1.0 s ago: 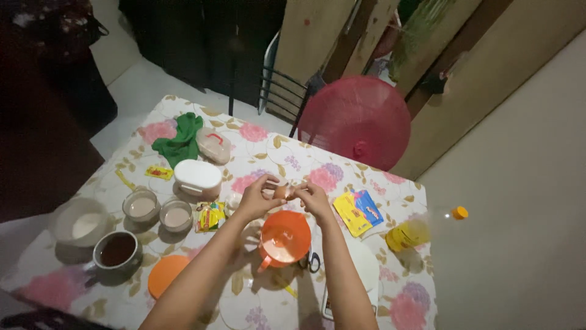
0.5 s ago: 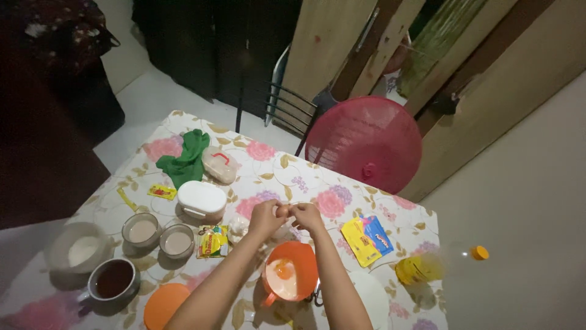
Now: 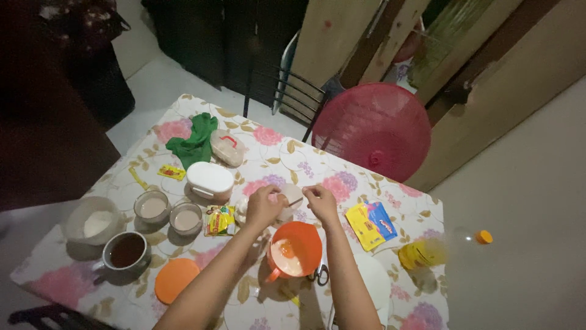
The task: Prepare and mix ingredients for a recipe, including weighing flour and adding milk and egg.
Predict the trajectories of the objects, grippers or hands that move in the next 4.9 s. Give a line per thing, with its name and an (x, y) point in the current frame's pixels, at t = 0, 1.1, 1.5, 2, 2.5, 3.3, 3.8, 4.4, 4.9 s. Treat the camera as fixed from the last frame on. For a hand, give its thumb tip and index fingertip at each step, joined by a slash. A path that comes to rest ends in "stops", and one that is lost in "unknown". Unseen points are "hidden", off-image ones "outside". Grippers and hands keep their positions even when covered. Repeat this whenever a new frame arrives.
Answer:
orange plastic pitcher: (295, 249) (293, 247) (291, 245) (293, 250) (293, 246) (305, 255) (307, 256) (307, 259) (302, 262)
metal spoon: (295, 202) (289, 200) (288, 199) (314, 212) (299, 245) (296, 252) (298, 253) hidden hidden
left hand: (284, 199)/(279, 192) (280, 240)/(268, 231) (272, 238)/(267, 234) (278, 233)/(270, 232) (280, 237)/(273, 243) (293, 236)/(287, 242) stops
right hand: (304, 190)/(304, 192) (296, 195)/(297, 189) (290, 198)/(299, 189) (327, 204)/(332, 207) (305, 238)/(303, 235) (299, 253)/(294, 249) (298, 257)/(296, 252) (303, 247)/(305, 248) (300, 259)/(298, 256)

